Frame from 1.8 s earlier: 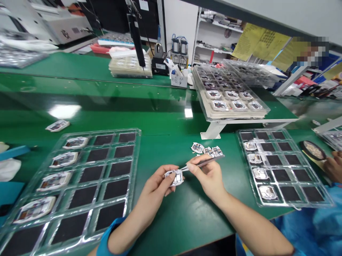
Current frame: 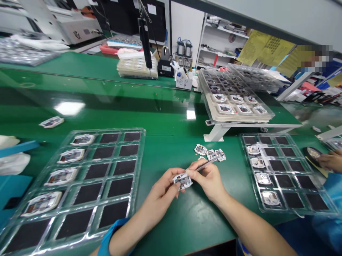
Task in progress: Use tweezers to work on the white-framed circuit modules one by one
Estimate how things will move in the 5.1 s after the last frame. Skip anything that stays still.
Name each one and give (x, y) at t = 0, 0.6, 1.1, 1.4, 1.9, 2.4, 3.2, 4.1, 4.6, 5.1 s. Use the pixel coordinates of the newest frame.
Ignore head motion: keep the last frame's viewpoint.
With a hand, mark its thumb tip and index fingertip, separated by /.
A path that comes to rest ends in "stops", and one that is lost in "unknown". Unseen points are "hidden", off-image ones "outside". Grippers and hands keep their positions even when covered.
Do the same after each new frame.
white-framed circuit module: (183, 181) (182, 182) (180, 181) (181, 182) (182, 184) (182, 183) (183, 182) (178, 184) (179, 187) (178, 188)
metal tweezers: (202, 166) (202, 168) (201, 169) (207, 171) (206, 170) (209, 170) (211, 162) (209, 183) (206, 174) (207, 183)
left hand: (184, 181)/(186, 175) (185, 179)/(187, 173) (180, 173)/(182, 175) (182, 173)/(184, 177) (184, 175)/(185, 178) (183, 173)/(185, 176) (183, 172)/(186, 175) (182, 172)/(182, 178) (182, 175)/(183, 181) (183, 176)/(182, 182)
right hand: (187, 172)/(191, 171) (186, 173)/(190, 173) (189, 171)/(192, 169) (189, 173)/(192, 172) (188, 175)/(192, 172) (192, 172)/(195, 171) (197, 163)/(200, 164) (186, 184)/(188, 184) (188, 179)/(190, 180) (186, 184)/(186, 187)

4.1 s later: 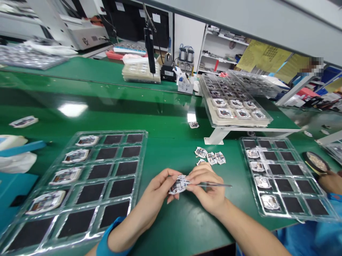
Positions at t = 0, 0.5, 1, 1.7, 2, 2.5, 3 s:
white-framed circuit module: (178, 185) (180, 188) (179, 189) (180, 193) (179, 189) stops
metal tweezers: (208, 184) (206, 176) (206, 184) (201, 178) (203, 174) (201, 178) (199, 177)
left hand: (183, 173)/(182, 179) (183, 176)/(183, 183) (184, 177)/(182, 184) (186, 178)/(181, 187) (185, 176)/(181, 186) (185, 177)/(182, 183) (183, 180)/(183, 182)

